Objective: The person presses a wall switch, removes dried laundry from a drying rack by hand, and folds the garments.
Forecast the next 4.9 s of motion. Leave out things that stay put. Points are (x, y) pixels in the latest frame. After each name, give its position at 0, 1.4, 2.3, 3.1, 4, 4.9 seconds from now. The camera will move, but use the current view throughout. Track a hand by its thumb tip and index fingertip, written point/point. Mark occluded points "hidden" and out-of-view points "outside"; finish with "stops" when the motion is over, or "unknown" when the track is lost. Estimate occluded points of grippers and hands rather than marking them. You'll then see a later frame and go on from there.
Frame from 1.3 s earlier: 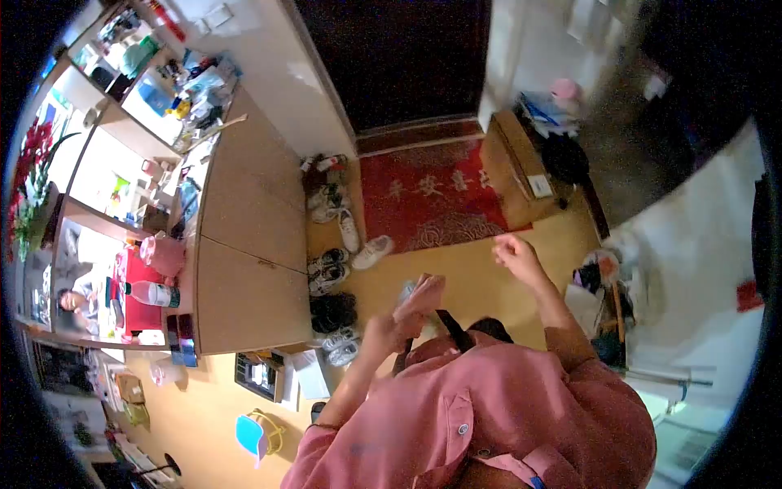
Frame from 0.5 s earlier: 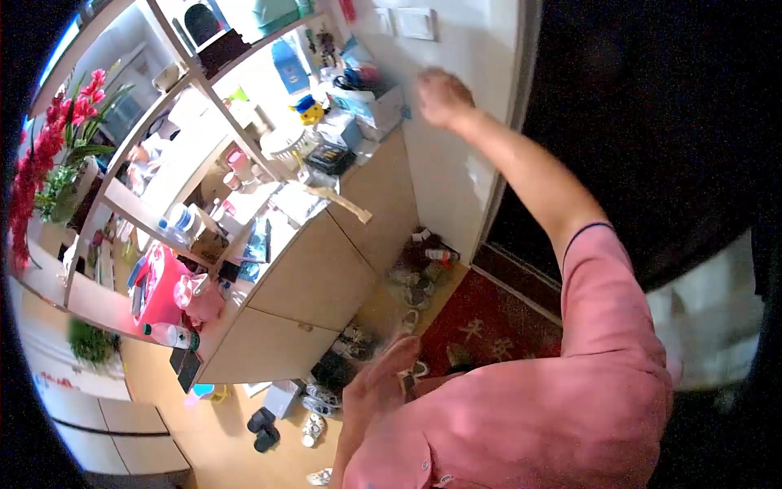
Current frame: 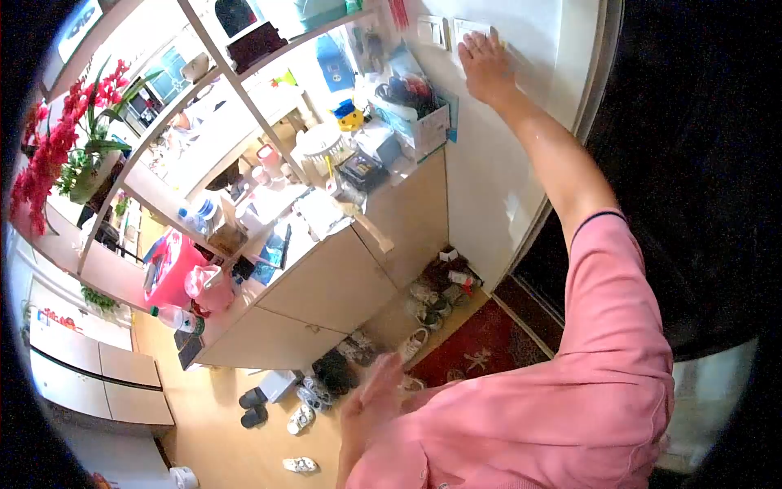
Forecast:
pink socks: (382, 379) (409, 352) (413, 351) (414, 358) (320, 393) outside
left hand: (392, 401)/(383, 374) (410, 372)/(412, 368) (415, 373)/(416, 368) (417, 380)/(417, 372) (325, 413)/(327, 398) outside
right hand: (474, 66)/(465, 45) (479, 63)/(467, 44) (483, 69)/(468, 50) (486, 76)/(474, 59) (363, 354)/(358, 350) outside

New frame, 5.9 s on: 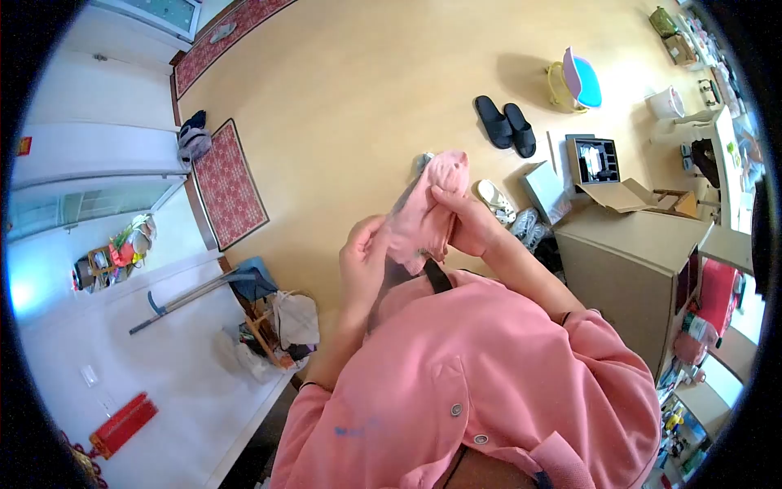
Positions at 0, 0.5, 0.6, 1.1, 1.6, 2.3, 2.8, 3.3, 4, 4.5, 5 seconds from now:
pink socks: (434, 202) (410, 16) (427, 2) outside outside outside outside outside outside outside (357, 85)
gray sock: (412, 189) (396, 6) (402, 0) outside outside outside outside outside outside outside (374, 82)
left hand: (387, 228)/(390, 218) (366, 24)/(368, 27) outside/(386, 4) outside outside outside outside outside outside outside (356, 79)/(361, 81)
right hand: (438, 188)/(424, 184) (399, 20)/(396, 23) (419, 3)/(416, 7) outside outside outside outside outside outside outside (306, 48)/(308, 56)

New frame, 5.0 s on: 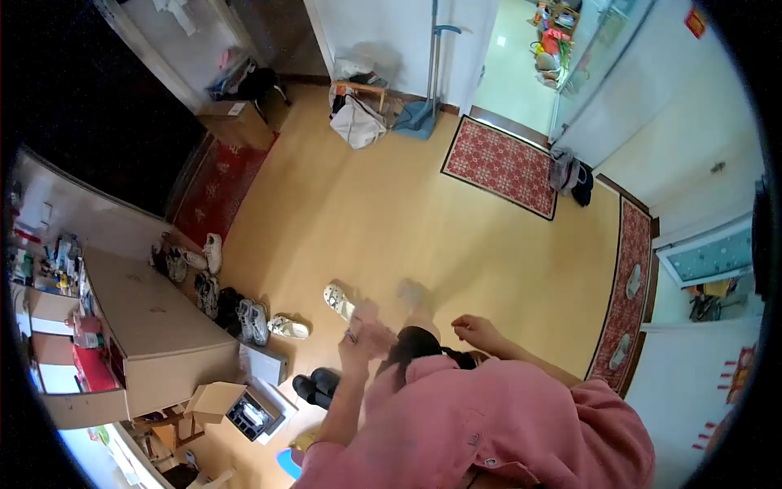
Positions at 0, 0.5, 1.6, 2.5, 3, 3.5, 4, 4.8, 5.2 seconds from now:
pink socks: (365, 324) (322, 209) (343, 116) (435, 170) (474, 173) (498, 235) (531, 382) outside outside
gray sock: (352, 335) hidden hidden (441, 182) (491, 180) (518, 243) (546, 396) outside outside
clear plastic bag of white shoes: (368, 62) (368, 62) (358, 66) (375, 184) (380, 212) (380, 212) (380, 212) hidden hidden
left hand: (368, 328)/(368, 330) (321, 216)/(323, 222) (349, 109)/(349, 115) (442, 168)/(439, 175) (482, 169)/(481, 174) (510, 222)/(503, 233) (550, 374)/(540, 374) outside outside
right hand: (456, 329)/(455, 324) (430, 180)/(429, 177) (360, 49)/(360, 48) (444, 122)/(441, 125) (459, 134)/(458, 135) (474, 188)/(473, 193) (554, 385)/(543, 397) outside outside

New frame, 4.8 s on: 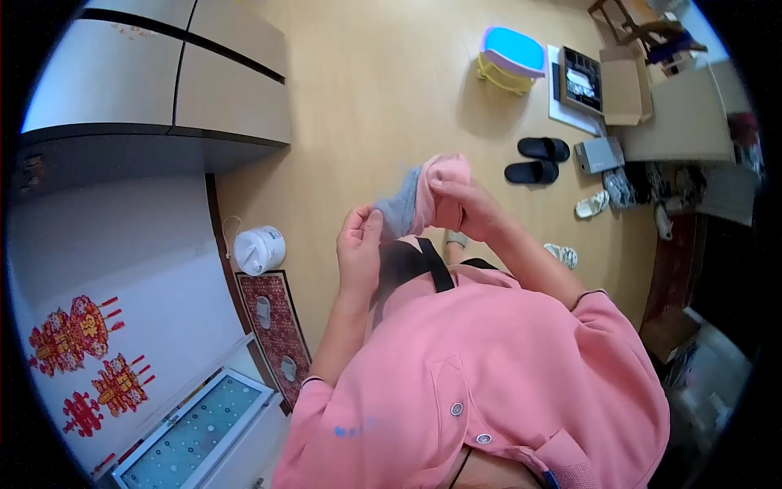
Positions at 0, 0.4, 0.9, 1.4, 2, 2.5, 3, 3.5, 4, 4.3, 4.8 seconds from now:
pink socks: (440, 189) (377, 31) outside outside outside hidden hidden hidden hidden hidden hidden
gray sock: (398, 205) (352, 30) outside outside outside hidden hidden hidden hidden hidden hidden
left hand: (372, 210)/(377, 205) (314, 56)/(318, 57) outside outside outside outside outside unknown
right hand: (439, 178)/(426, 179) (375, 23)/(369, 32) outside outside outside unknown

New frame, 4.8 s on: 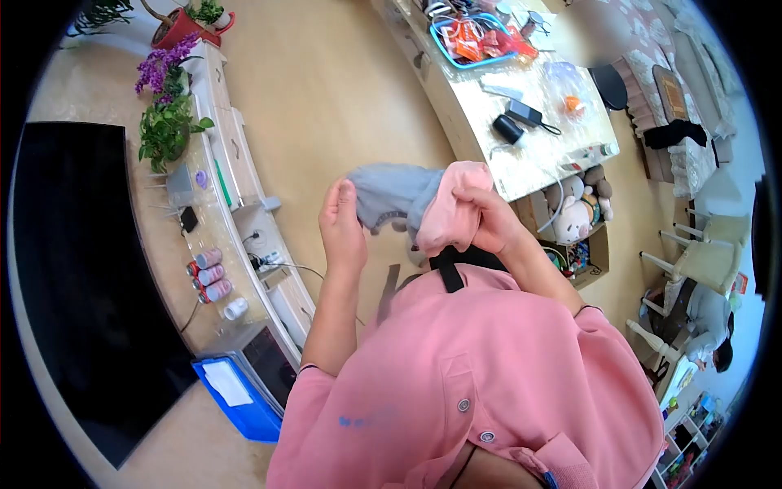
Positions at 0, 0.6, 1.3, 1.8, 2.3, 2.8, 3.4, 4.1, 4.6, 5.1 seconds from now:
pink socks: (456, 205) outside outside outside outside hidden hidden hidden hidden hidden
gray sock: (391, 196) (267, 32) outside outside outside hidden hidden hidden hidden hidden
left hand: (346, 183)/(362, 175) (261, 31)/(271, 34) outside outside outside outside unknown
right hand: (459, 190)/(442, 183) outside/(283, 1) outside outside outside unknown

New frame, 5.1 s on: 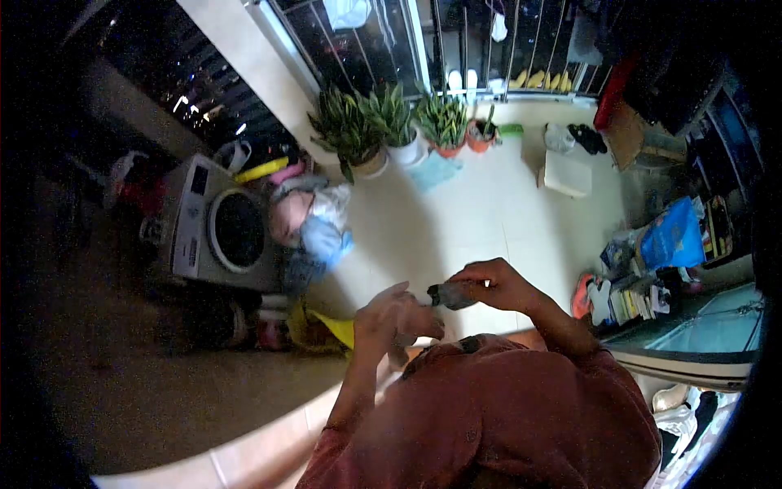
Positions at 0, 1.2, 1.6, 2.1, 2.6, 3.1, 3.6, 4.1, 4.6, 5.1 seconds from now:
pink socks: (415, 320) (428, 158) (432, 163) (429, 142) (370, 148) (351, 126) (369, 84) stops
gray sock: (453, 293) (452, 157) (475, 132) (450, 81) (405, 43) (371, 10) (338, 5) (334, 18) outside outside
white cloth: (348, 11) (348, 11) (348, 11) (348, 11) (348, 11) (348, 11) (321, 14) (313, 9) stops
left hand: (399, 306)/(401, 287) (414, 142)/(409, 130) (417, 147)/(410, 143) (417, 125)/(415, 130) (360, 151)/(362, 146) (340, 126)/(337, 126) (360, 88)/(355, 87) (360, 80)/(357, 82) (361, 83)/(361, 88) (364, 80)/(364, 84)
right hand: (461, 290)/(452, 281) (473, 169)/(470, 170) (497, 114)/(494, 115) (456, 43)/(450, 44) (398, 29)/(401, 33) (362, 1)/outside (317, 3)/outside (327, 11)/(323, 8) outside outside

